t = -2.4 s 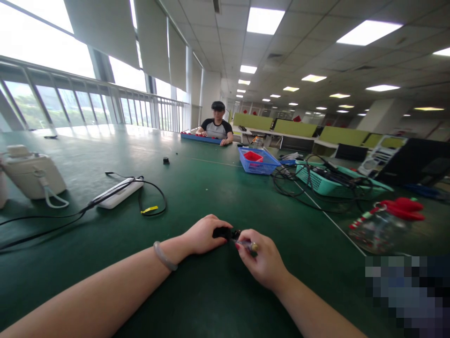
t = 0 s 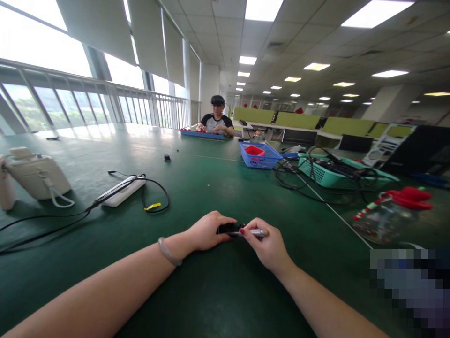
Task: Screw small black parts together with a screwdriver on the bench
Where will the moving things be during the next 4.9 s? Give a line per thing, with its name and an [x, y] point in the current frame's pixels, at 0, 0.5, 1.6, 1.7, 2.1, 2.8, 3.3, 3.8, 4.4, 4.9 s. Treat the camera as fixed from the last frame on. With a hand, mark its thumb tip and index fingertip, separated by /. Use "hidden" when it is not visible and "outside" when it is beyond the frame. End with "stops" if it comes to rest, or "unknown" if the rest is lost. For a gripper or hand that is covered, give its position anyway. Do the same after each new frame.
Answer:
silver precision screwdriver: [250, 233] [256, 233] [257, 223] [265, 217] [273, 220] [263, 225] stops
black plastic block: [231, 228] [230, 229] [228, 228] [228, 229] [227, 229] [228, 235] [227, 237] [153, 223] [132, 224] [132, 224]
black rectangular frame piece: [224, 228] [223, 229] [225, 223] [228, 218] hidden hidden hidden hidden [115, 229] [115, 229]
small round black part: [240, 226] [240, 226] [240, 226] [240, 226] [240, 226] [235, 234] hidden hidden [125, 204] hidden
left hand: [231, 239]/[237, 221] [231, 239]/[238, 221] [227, 227]/[239, 214] [224, 222]/[236, 208] [221, 222]/[227, 218] [238, 247]/[241, 229] [235, 244]/[235, 234] [163, 226]/[165, 220] [129, 210]/[133, 198] [126, 210]/[128, 201]
right hand: [242, 229]/[247, 236] [249, 225]/[253, 236] [260, 216]/[255, 223] [268, 210]/[263, 216] [277, 206]/[274, 219] [264, 209]/[263, 222] stops

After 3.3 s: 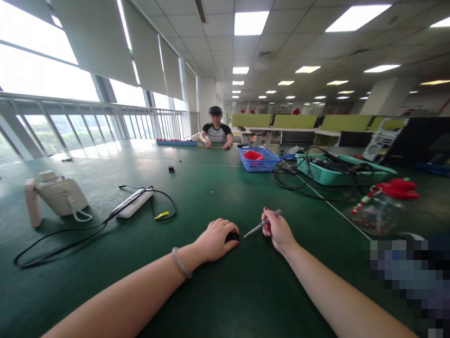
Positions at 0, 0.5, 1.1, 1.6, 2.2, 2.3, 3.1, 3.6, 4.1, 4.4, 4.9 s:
black plastic block: [231, 237] [164, 229] [146, 230] [146, 230] [146, 230] [146, 230] [146, 230] [146, 230] [147, 227] stops
black rectangular frame piece: hidden hidden [131, 235] [131, 235] [131, 235] [131, 235] [130, 233] [142, 226] stops
left hand: [239, 243]/[238, 234] [173, 231]/[174, 226] [142, 218]/[144, 207] [139, 219]/[140, 211] [145, 225]/[149, 212] [144, 226]/[151, 212] [138, 234]/[140, 218] [146, 230]/[148, 205] [147, 230]/[151, 211] [147, 232]/[152, 217] [147, 231]/[151, 219]

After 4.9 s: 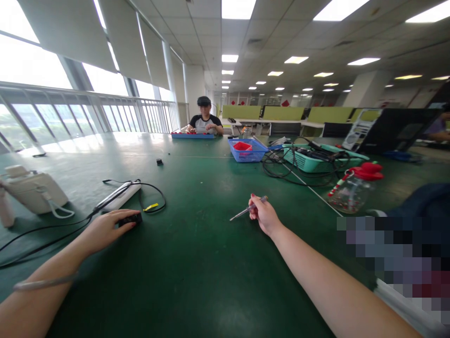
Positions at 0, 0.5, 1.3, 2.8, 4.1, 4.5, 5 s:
silver precision screwdriver: [249, 208] [249, 208] [248, 209] [234, 235] [236, 226] [237, 231] [236, 231]
black plastic block: [135, 219] [139, 219] [224, 215] stops
black rectangular frame piece: [129, 221] [134, 218] [217, 212] stops
left hand: [135, 224]/[140, 212] [141, 219]/[144, 212] [221, 218]/[223, 208] stops
right hand: [251, 194]/[251, 205] [252, 194]/[251, 205] [242, 206]/[242, 212] [224, 233]/[228, 234] [229, 226]/[231, 228] [228, 231]/[231, 233] [226, 232]/[229, 232]

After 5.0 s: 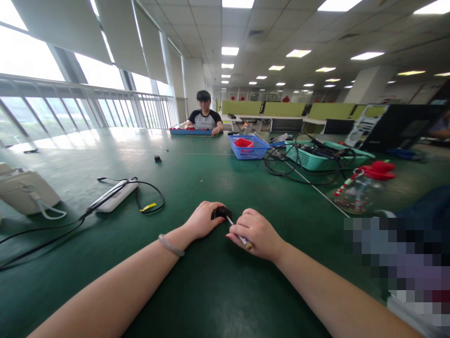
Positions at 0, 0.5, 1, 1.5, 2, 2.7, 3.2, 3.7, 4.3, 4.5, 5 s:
silver precision screwdriver: [240, 235] [239, 233] [242, 224] [251, 207] [248, 210] [248, 215] [241, 223] [247, 214] [245, 213] [251, 212] [256, 204]
left hand: [222, 219]/[226, 209] [222, 219]/[226, 208] [223, 218]/[225, 207] [222, 222]/[227, 209] [223, 222]/[227, 209] [224, 223]/[226, 209] [225, 224]/[227, 209] [225, 223]/[227, 209] [225, 218]/[229, 206] [221, 211]/[227, 201] [216, 211]/[221, 206]
right hand: [229, 235]/[232, 236] [229, 235]/[231, 235] [231, 224]/[233, 224] [245, 203]/[242, 207] [243, 206]/[240, 210] [244, 211]/[240, 218] [231, 223]/[229, 226] [242, 211]/[238, 215] [241, 211]/[237, 215] [244, 210]/[240, 211] [252, 201]/[247, 204]

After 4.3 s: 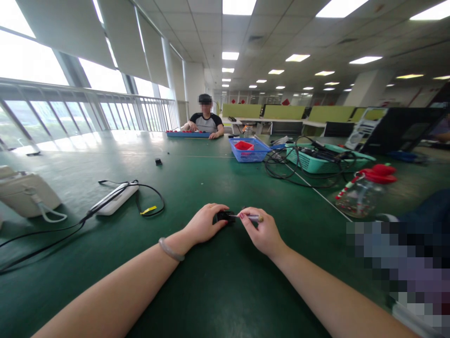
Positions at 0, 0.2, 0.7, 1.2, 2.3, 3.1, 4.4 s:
silver precision screwdriver: [246, 217] [252, 216] [257, 208] [262, 206] [251, 215] stops
black plastic block: [227, 219] [226, 220] [226, 220] [226, 220] [224, 225] [225, 228] [113, 229]
black rectangular frame piece: [222, 215] [224, 211] hidden hidden hidden hidden [100, 233]
small round black part: [245, 211] [245, 211] [245, 211] [245, 211] hidden hidden [108, 215]
left hand: [226, 222]/[229, 210] [222, 215]/[227, 204] [216, 214]/[221, 210] [225, 217]/[228, 208] [232, 233]/[237, 215] [233, 234]/[231, 224] [121, 217]/[120, 211]
right hand: [241, 215]/[238, 219] [245, 214]/[241, 214] [252, 205]/[247, 208] [258, 201]/[254, 207] [245, 210]/[243, 220] [253, 203]/[251, 214] [251, 204]/[248, 215]

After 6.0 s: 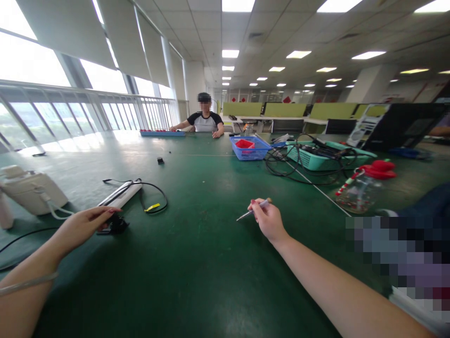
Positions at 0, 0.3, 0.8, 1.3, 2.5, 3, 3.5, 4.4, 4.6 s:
black plastic block: [119, 225] [119, 225] [119, 225] [119, 225] [119, 225] [127, 223] [128, 222] [207, 230] [228, 221]
black rectangular frame piece: [107, 228] [107, 228] [107, 228] [107, 228] [110, 214] [123, 221] [124, 222] hidden hidden
left hand: [117, 212]/[116, 211] [115, 213]/[118, 211] [115, 216]/[120, 211] [117, 221]/[124, 216] [117, 216]/[118, 201] [127, 225]/[133, 212] [129, 227]/[136, 213] [199, 233]/[215, 228] [223, 223]/[236, 221]

